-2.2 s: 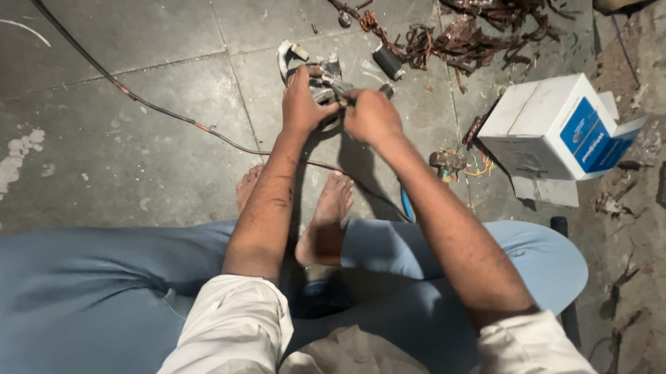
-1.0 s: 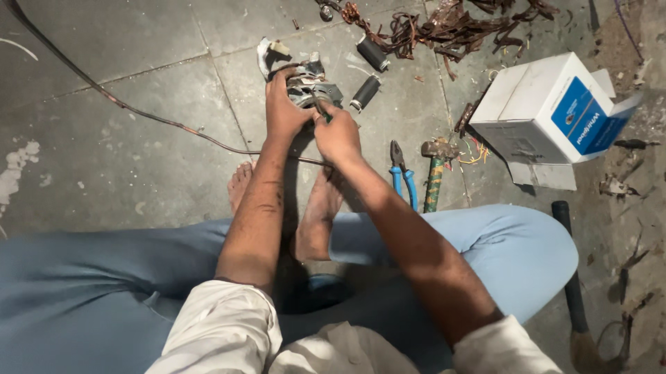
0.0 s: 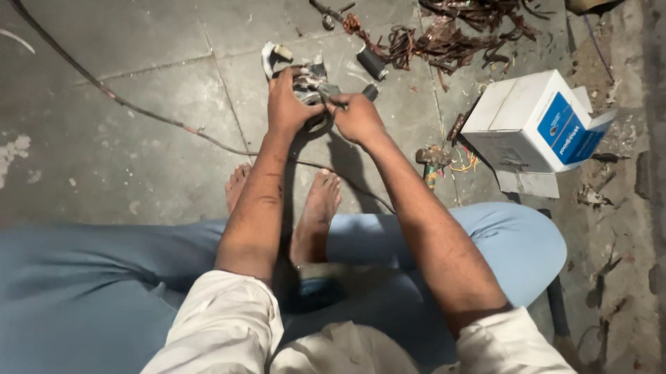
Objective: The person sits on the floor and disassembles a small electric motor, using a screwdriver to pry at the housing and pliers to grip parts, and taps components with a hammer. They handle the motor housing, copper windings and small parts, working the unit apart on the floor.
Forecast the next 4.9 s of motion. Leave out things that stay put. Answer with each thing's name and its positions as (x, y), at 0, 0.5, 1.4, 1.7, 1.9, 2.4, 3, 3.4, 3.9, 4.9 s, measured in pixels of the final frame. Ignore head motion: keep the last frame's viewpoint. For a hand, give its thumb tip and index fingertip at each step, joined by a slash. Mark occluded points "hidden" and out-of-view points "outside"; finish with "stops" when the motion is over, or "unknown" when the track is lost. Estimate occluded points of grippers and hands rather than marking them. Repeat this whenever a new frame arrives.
green-handled screwdriver: (331, 101) (329, 104) (314, 121) (335, 112) (333, 112) (335, 96) (337, 101) (342, 113) (351, 76) (337, 100)
right hand: (326, 104)/(327, 94) (330, 109)/(331, 99) (311, 129)/(314, 106) (330, 123)/(334, 103) (331, 122)/(334, 103) (339, 105)/(338, 96) (340, 110)/(337, 99) (341, 122)/(341, 106) (344, 87)/(349, 66) (343, 110)/(342, 102)

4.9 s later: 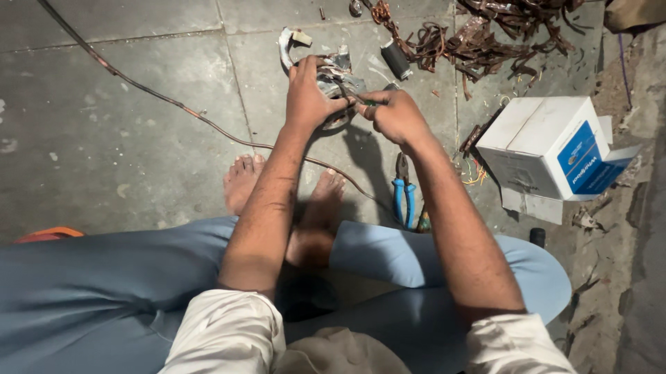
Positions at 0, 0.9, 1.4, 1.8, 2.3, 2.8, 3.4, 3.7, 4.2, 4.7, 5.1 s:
small grey electric motor: (333, 90) (339, 91) (340, 93) (340, 94) (343, 95) (344, 99) (331, 92) (339, 100) (343, 114) stops
green-handled screwdriver: (356, 98) (358, 119) (352, 125) (353, 127) (351, 122) (350, 123) (358, 97) (441, 82) (461, 133) (470, 138) (464, 140)
left hand: (355, 97)/(327, 56) (359, 104)/(332, 60) (361, 107)/(333, 65) (361, 108)/(334, 66) (363, 108)/(334, 64) (364, 108)/(335, 61) (357, 98)/(324, 57) (359, 102)/(330, 64) (391, 68)/(373, 26) (440, 105)/(453, 67) (437, 110)/(448, 70)
right hand: (362, 110)/(361, 100) (356, 128)/(359, 109) (348, 137)/(355, 118) (349, 141)/(356, 120) (346, 141)/(355, 118) (342, 141)/(353, 116) (352, 105)/(363, 78) (427, 99)/(454, 66) (443, 153)/(469, 109) (444, 168)/(479, 113) (440, 174)/(471, 114)

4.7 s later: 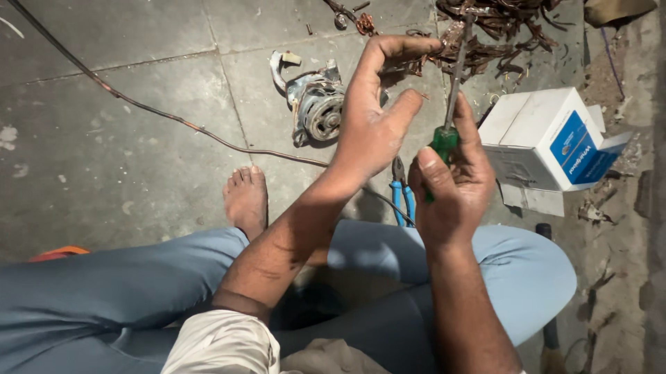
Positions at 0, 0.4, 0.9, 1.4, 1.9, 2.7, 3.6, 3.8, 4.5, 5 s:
green-handled screwdriver: (448, 123) (442, 125) (437, 126) (451, 141) (455, 143) (460, 135) (449, 134) (449, 134) (362, 117) (359, 113)
left hand: (416, 92)/(423, 52) (412, 98)/(418, 55) (419, 99)/(427, 58) (406, 91)/(407, 52) (408, 92)/(414, 52) (403, 84)/(406, 44) (405, 84)/(404, 44) (400, 82)/(399, 44) (349, 114)/(317, 61) (348, 109)/(306, 59)
right hand: (424, 154)/(456, 98) (419, 159)/(448, 99) (424, 155)/(448, 99) (415, 155)/(429, 149) (422, 150)/(428, 151) (428, 142)/(435, 148) (416, 140)/(423, 141) (418, 141)/(423, 143) (360, 126)/(357, 108) (360, 111)/(352, 102)

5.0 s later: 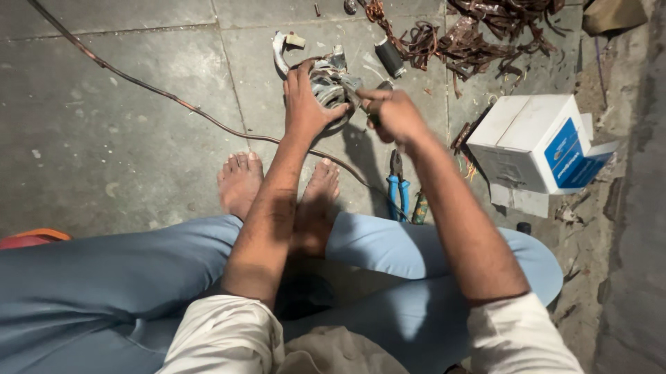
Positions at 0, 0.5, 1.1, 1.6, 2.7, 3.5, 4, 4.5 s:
small grey electric motor: (329, 89) (329, 94) (329, 90) (329, 87) (329, 92) (333, 94) (335, 96) (343, 104)
green-handled screwdriver: (364, 106) (363, 111) (361, 104) (349, 107) (362, 104) (349, 114) (424, 132) (419, 152)
left hand: (354, 101)/(316, 44) (356, 102)/(320, 49) (357, 99)/(319, 48) (354, 99)/(315, 49) (355, 99)/(315, 49) (357, 108)/(323, 58) (347, 116)/(338, 57) (351, 130)/(350, 54)
right hand: (367, 104)/(357, 93) (360, 111)/(359, 100) (361, 112)/(357, 101) (349, 113)/(350, 101) (370, 108)/(363, 101) (351, 123)/(352, 113) (413, 130)/(430, 122) (375, 192)/(395, 189)

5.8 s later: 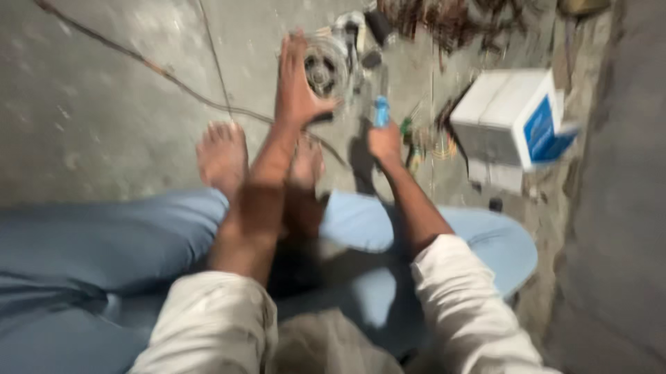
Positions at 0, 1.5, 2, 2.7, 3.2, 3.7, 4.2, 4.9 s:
small grey electric motor: (324, 71) (334, 73) (354, 71) (362, 65) (363, 57) (366, 63) (416, 78) (416, 78)
blue-handled pliers: (382, 108) (366, 102) (374, 102) (389, 88) (373, 94) (419, 88) (479, 95) (485, 108)
left hand: (349, 94)/(308, 13) (357, 92)/(318, 9) (359, 98)/(328, 9) (360, 94)/(325, 3) (362, 98)/(331, 1) (362, 93)/(337, 12) (420, 73)/(427, 68) (428, 94)/(435, 68)
right hand: (370, 126)/(380, 114) (359, 122)/(366, 111) (361, 118)/(371, 109) (374, 116)/(384, 107) (360, 115)/(370, 120) (377, 100)/(378, 72) (427, 82)/(443, 53) (533, 105)/(524, 104)

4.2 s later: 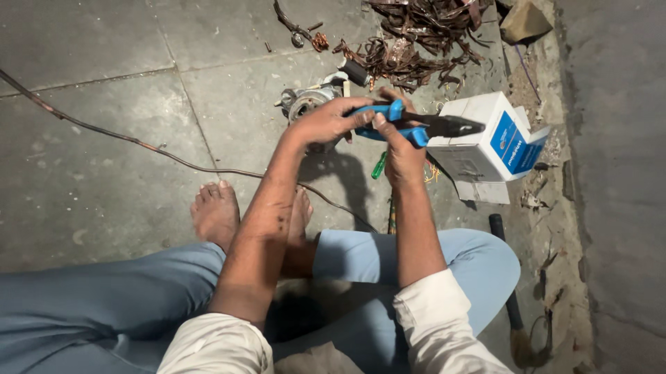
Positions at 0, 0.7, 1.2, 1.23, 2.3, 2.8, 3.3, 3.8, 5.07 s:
small grey electric motor: (310, 110) (310, 110) (310, 110) (310, 110) (310, 110) (310, 110) (310, 110) (310, 110) (296, 101)
blue-handled pliers: (410, 123) (427, 132) (396, 143) (398, 140) (380, 154) (381, 156) (387, 135) (379, 136) (416, 114)
left hand: (373, 112)/(381, 107) (388, 128)/(389, 106) (351, 81)/(344, 65) (351, 80)/(344, 65) (348, 80)/(342, 71) (359, 92)/(352, 77) (386, 159)/(385, 125) (386, 152)/(367, 143) (316, 140)/(291, 88)
right hand: (379, 119)/(388, 93) (478, 122)/(472, 122) (414, 135)/(416, 136) (416, 133)/(417, 134) (392, 137)/(394, 137) (397, 137)/(400, 140) (455, 121)/(452, 106) (367, 156)/(369, 144) (390, 138)/(399, 131)

